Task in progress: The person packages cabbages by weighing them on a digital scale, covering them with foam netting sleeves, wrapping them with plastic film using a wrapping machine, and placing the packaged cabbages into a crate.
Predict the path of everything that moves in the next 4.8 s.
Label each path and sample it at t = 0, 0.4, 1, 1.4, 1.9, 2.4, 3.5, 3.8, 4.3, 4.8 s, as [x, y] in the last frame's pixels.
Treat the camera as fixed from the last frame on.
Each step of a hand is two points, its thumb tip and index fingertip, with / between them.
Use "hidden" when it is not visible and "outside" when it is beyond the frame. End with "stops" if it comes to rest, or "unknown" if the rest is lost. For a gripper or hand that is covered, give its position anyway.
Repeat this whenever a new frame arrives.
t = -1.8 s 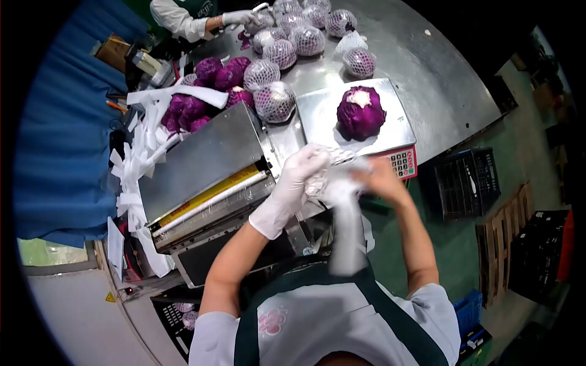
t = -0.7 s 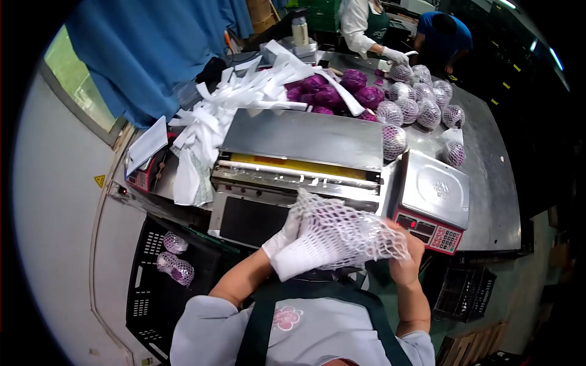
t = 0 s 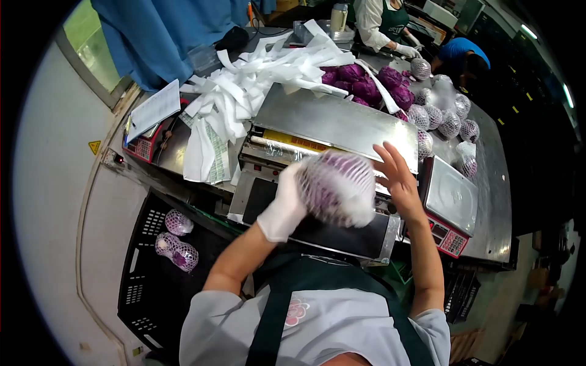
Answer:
large purple cabbage: [335, 188] [356, 117] [356, 119] [356, 119] [356, 119] [356, 119] [356, 119] [349, 170] [333, 224] [331, 224]
white foam net sleeve: [337, 189] [358, 115] [359, 116] [359, 116] [359, 116] [359, 116] [359, 117] [353, 167] [334, 223] [331, 223]
clear plastic film sheet: hidden hidden [344, 160] [346, 171] [346, 173] [367, 176] [351, 143] [348, 167] [321, 219] [326, 223]
left hand: [307, 158]/[332, 156] [340, 99]/[351, 100] [300, 155]/[306, 152] [274, 161]/[273, 166] [296, 136]/[306, 120] [277, 121]/[275, 127] [338, 145]/[339, 103] [329, 202]/[329, 153] [309, 217]/[303, 231] [269, 200]/[273, 196]
right hand: [381, 185]/[381, 147] [380, 101]/[373, 111] [380, 179]/[373, 174] [405, 202]/[398, 196] [412, 187]/[408, 189] [471, 208]/[467, 220] [359, 145]/[375, 111] [361, 200]/[369, 158] [351, 216]/[340, 242] [376, 220]/[375, 232]

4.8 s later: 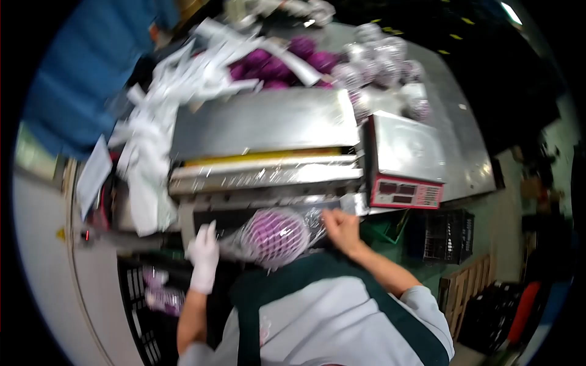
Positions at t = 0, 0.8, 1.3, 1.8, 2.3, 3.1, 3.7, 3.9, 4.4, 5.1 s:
large purple cabbage: [275, 236] [308, 295] [315, 265] [165, 326] [154, 319] [172, 306] hidden hidden hidden hidden
white foam net sleeve: [275, 236] [309, 293] [314, 265] [165, 326] [154, 319] [172, 306] hidden hidden hidden hidden
clear plastic film sheet: [271, 236] [311, 285] [318, 261] [166, 325] [154, 319] [172, 306] hidden hidden hidden hidden
small purple cabbage: [275, 70] [275, 70] [275, 70] [275, 70] [275, 70] [275, 70] [275, 70] [265, 71] [354, 55] [429, 141]
left hand: [212, 230]/[214, 224] [318, 252]/[332, 247] [275, 272]/[281, 245] [158, 342]/[157, 322] [145, 317]/[147, 314] [163, 182]/[160, 176] [237, 88]/[240, 80] [212, 60]/[210, 57] [265, 64]/[262, 59] [315, 70]/[335, 59]
right hand: [324, 213]/[330, 224] [268, 259]/[274, 255] [332, 219]/[310, 234] [214, 284]/[206, 266] [230, 281]/[227, 274] [373, 105]/[369, 105] [279, 71]/[277, 53] [268, 79]/[268, 53] [362, 45]/[356, 43] [436, 134]/[437, 131]

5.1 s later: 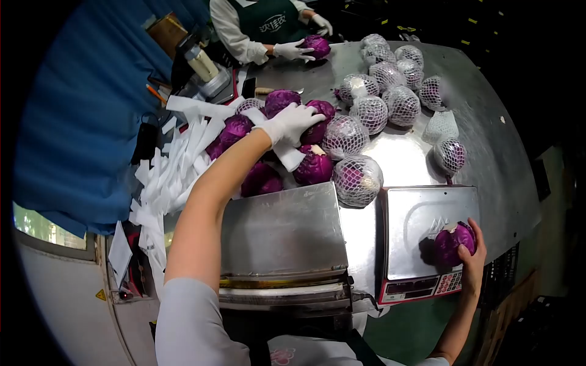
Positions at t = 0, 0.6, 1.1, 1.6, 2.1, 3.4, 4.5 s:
small purple cabbage: [454, 244] [478, 264] [480, 261] [482, 282] stops
small purple cabbage: [318, 119] [435, 236] [446, 231] [445, 241] [442, 246] [446, 238] [447, 244]
left hand: [298, 142]/[323, 117] [428, 260]/[451, 213] [444, 264]/[459, 209] [439, 265]/[459, 222] [431, 265]/[463, 232] [444, 258]/[455, 228] [439, 260]/[453, 233]
right hand: [462, 245]/[470, 219] [466, 268]/[487, 234] [455, 265]/[483, 227] [469, 250]/[475, 235] [458, 250]/[460, 236] [454, 241]/[455, 218] [463, 243]/[463, 233]

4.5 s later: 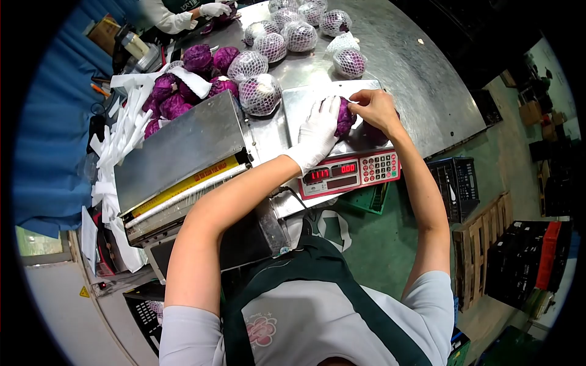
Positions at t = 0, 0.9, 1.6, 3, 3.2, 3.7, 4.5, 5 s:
small purple cabbage: [342, 116] [341, 118] [336, 129] [332, 125] [333, 125] [339, 123] [334, 123] [339, 124]
left hand: [339, 132]/[337, 98] [341, 135]/[335, 101] [331, 151]/[331, 115] [329, 144]/[325, 109] [329, 141]/[326, 109] [334, 135]/[334, 105] [331, 139]/[331, 106] [328, 135]/[339, 104]
right hand: [353, 105]/[354, 102] [364, 113]/[361, 107] [342, 134]/[354, 127] [351, 148]/[354, 149] [340, 142]/[353, 136] [345, 131]/[357, 128] [342, 128]/[350, 129] [378, 150]/[380, 150]

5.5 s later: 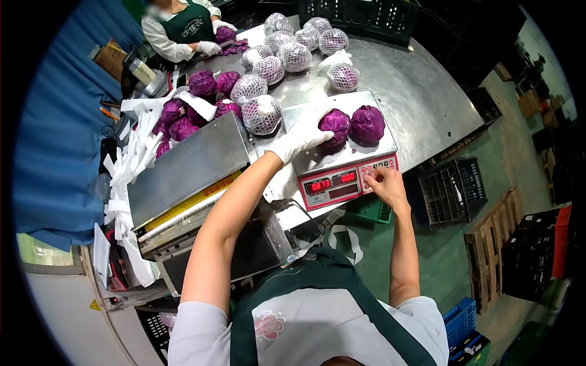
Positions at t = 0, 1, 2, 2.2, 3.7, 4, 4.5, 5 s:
small purple cabbage: [334, 127] [340, 141] [336, 134] stops
white foam net sleeve: hidden hidden [230, 162] [221, 175] [380, 178] [353, 164] [344, 131] [348, 133]
left hand: [332, 135]/[333, 106] [164, 152]/[159, 134] [215, 170]/[222, 158] [251, 175]/[256, 162] [350, 204]/[343, 199] [306, 165]/[311, 168] [304, 123]/[315, 122] [314, 113]/[320, 110]
right hand: [368, 177]/[373, 176] [367, 197]/[370, 191] [330, 140]/[359, 134] [327, 140]/[358, 143] [409, 151]/[402, 145] [395, 148]/[401, 154] [378, 101]/[362, 113] [369, 100]/[351, 105]

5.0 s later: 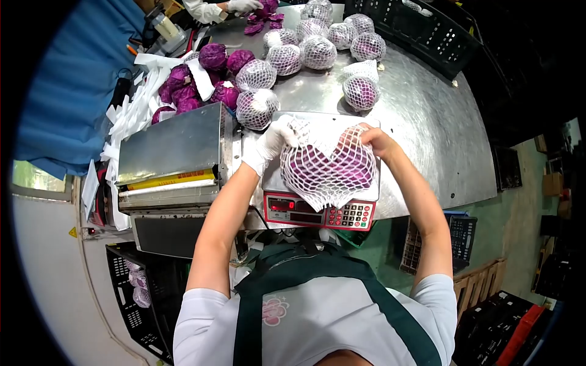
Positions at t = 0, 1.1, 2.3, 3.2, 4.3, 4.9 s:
small purple cabbage: [353, 163] [254, 136] [144, 136] [144, 136] [136, 244] [158, 238]
small purple cabbage: [308, 168] [235, 161] [159, 154] [159, 154] [157, 256] [175, 260]
white foam net sleeve: [328, 167] [248, 146] [149, 146] [149, 146] [145, 254] [166, 251]
clear plastic film sheet: hidden hidden [151, 196] [156, 158] [126, 237] [159, 250]
left hand: [289, 139]/[298, 137] [228, 191]/[202, 143] [131, 199]/[134, 195] [126, 135]/[133, 122] [126, 273]/[136, 269] [146, 250]/[154, 253]
right hand: [363, 140]/[342, 138] [245, 145]/[266, 106] [176, 196]/[171, 192] [157, 117]/[173, 108] [138, 260]/[162, 251] [179, 260]/[185, 251]

